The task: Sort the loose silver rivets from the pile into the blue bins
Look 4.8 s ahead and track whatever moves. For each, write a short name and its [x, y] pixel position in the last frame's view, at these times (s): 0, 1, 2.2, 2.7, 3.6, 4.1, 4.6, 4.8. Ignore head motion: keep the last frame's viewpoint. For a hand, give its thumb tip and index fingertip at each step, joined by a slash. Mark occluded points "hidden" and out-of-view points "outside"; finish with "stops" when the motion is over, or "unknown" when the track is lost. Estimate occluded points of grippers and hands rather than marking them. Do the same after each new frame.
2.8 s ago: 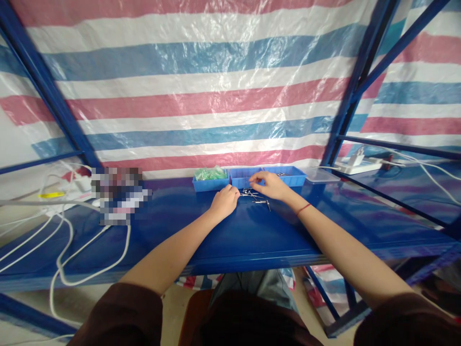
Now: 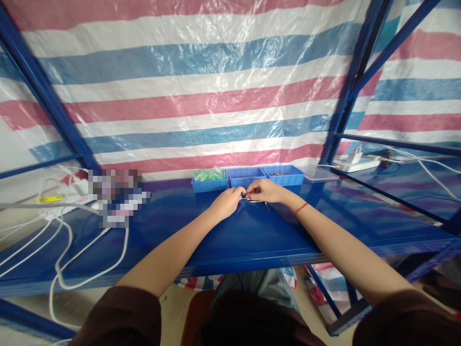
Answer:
silver rivet: [244, 196] [240, 183] hidden hidden hidden hidden hidden hidden
left hand: [240, 197]/[247, 195] [238, 184]/[237, 183] [252, 207]/[256, 208] [246, 204]/[249, 202] [241, 189]/[244, 191] [244, 192]/[245, 191] [243, 190]/[240, 189] [244, 189]/[240, 189]
right hand: [248, 197]/[247, 198] [241, 186]/[241, 189] [279, 164]/[281, 156] [258, 177]/[256, 176] [244, 186]/[245, 188] [244, 189]/[244, 190] stops

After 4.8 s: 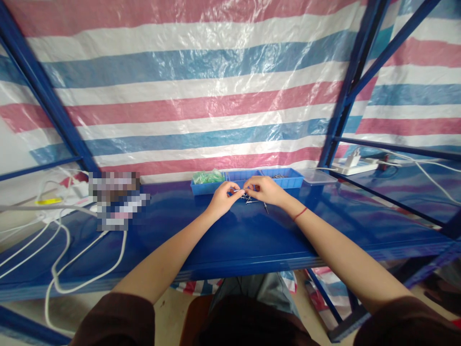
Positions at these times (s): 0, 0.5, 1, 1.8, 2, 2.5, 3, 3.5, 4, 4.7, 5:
silver rivet: [242, 190] [265, 176] hidden hidden hidden hidden hidden hidden hidden hidden hidden
silver rivet: [251, 202] [251, 202] [248, 197] [242, 190] [242, 192] [242, 193] [245, 193] [270, 175] hidden hidden hidden
silver rivet: [265, 207] [265, 207] [265, 207] [265, 207] [265, 207] [265, 207] [265, 207] [265, 207] [255, 199] [241, 190] [240, 189]
left hand: [243, 192]/[239, 192] [250, 207]/[251, 204] [248, 207]/[250, 208] [242, 194]/[242, 187] [243, 195]/[244, 193] [244, 196]/[244, 197] [244, 194]/[242, 193] [253, 211]/[263, 209] [259, 214]/[270, 209] [240, 192]/[241, 191] [241, 190]/[238, 188]
right hand: [247, 191]/[244, 193] [264, 175]/[264, 179] [262, 173]/[262, 180] [243, 191]/[242, 193] [242, 191]/[242, 194] [242, 192]/[240, 193] [243, 197]/[243, 200] [268, 169]/[268, 175] [266, 171]/[264, 177] [244, 192]/[242, 194] [241, 191]/[239, 193]

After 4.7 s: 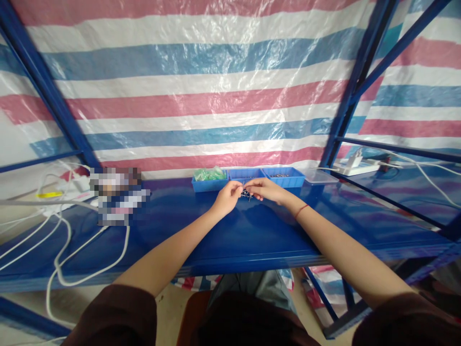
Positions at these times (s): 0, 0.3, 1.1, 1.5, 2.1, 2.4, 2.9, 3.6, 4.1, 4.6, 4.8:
silver rivet: hidden hidden hidden hidden hidden hidden hidden [243, 184] [244, 181] [253, 175] [276, 167]
left hand: [242, 190]/[243, 189] [243, 188]/[240, 186] [246, 188]/[245, 189] [243, 186]/[240, 185] [244, 198]/[250, 193] [244, 200]/[251, 197] [242, 198]/[244, 189] [241, 185]/[242, 185] [240, 185]/[240, 184] [243, 190]/[244, 189] [242, 197]/[246, 194]
right hand: [246, 189]/[244, 191] [243, 189]/[240, 190] [245, 185]/[242, 184] [245, 188]/[244, 190] [274, 168]/[272, 172] [260, 184]/[255, 185] [248, 192]/[247, 194] [243, 191]/[241, 191] [246, 184]/[246, 182] [251, 175]/[252, 176] [274, 167]/[272, 165]

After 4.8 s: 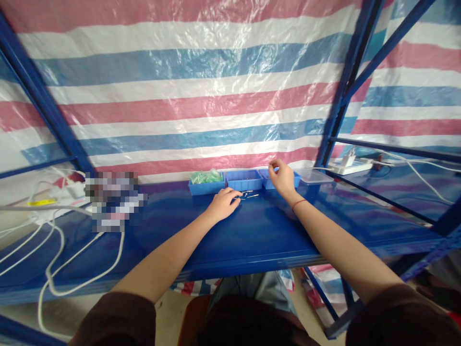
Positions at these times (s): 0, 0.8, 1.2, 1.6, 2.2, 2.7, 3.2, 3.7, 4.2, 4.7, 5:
silver rivet: hidden [238, 186] [237, 186] [237, 184] [242, 175] hidden hidden hidden hidden hidden hidden
silver rivet: hidden hidden hidden hidden hidden hidden [239, 199] [240, 192] [240, 187] [239, 185] [241, 183]
left hand: [239, 199]/[243, 195] [236, 189]/[238, 191] [237, 187]/[239, 192] [238, 189]/[238, 189] [239, 192]/[239, 184] [241, 202]/[244, 202] [236, 201]/[242, 203] [238, 194]/[237, 191] [240, 189]/[238, 190] stops
right hand: [270, 168]/[268, 166] [241, 186]/[240, 188] [238, 186]/[238, 188] [239, 185]/[238, 186] [244, 182]/[246, 186] [269, 170]/[268, 174] [243, 201]/[239, 202] [241, 194]/[242, 196] [238, 194]/[239, 194] [240, 186]/[242, 185] [240, 186]/[241, 185]

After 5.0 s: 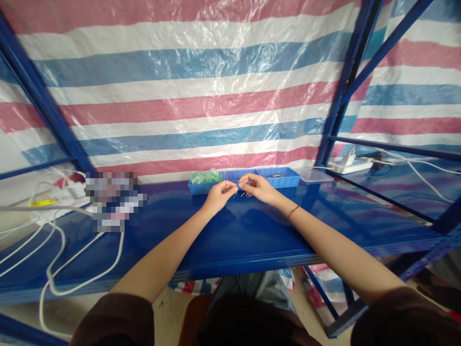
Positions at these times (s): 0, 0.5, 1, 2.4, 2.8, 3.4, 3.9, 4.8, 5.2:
silver rivet: hidden hidden hidden [235, 184] [235, 180] [236, 185] [272, 170] hidden hidden
left hand: [238, 189]/[236, 189] [240, 202]/[242, 197] [238, 202]/[241, 201] [234, 184]/[232, 184] [232, 182]/[231, 185] [236, 187]/[238, 189] [247, 207]/[250, 199] [235, 185]/[235, 188] [234, 184]/[234, 187]
right hand: [239, 186]/[240, 185] [278, 165]/[276, 161] [251, 186]/[248, 185] [235, 187]/[236, 189] [238, 182]/[238, 181] [237, 183]/[236, 183] [272, 173]/[269, 172] [245, 200]/[238, 200] [239, 187]/[239, 190]

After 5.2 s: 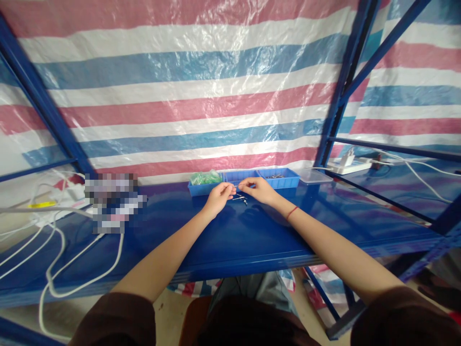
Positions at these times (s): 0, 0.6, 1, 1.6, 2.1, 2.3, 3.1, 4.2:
silver rivet: [236, 189] [237, 189] [236, 186] [242, 172] hidden hidden hidden hidden
silver rivet: [239, 198] [239, 198] [239, 198] [239, 198] [239, 198] [239, 199] [236, 186] [236, 188]
left hand: [234, 185]/[234, 188] [240, 190]/[240, 188] [239, 189]/[238, 189] [236, 192]/[235, 184] [236, 201]/[240, 200] [236, 201]/[241, 201] [237, 188]/[235, 186] [237, 191]/[239, 190]
right hand: [239, 188]/[239, 191] [238, 187]/[238, 188] [238, 187]/[236, 185] [247, 177]/[247, 181] [252, 184]/[252, 186] [243, 198]/[239, 198] [236, 189]/[236, 193] [238, 183]/[239, 185]

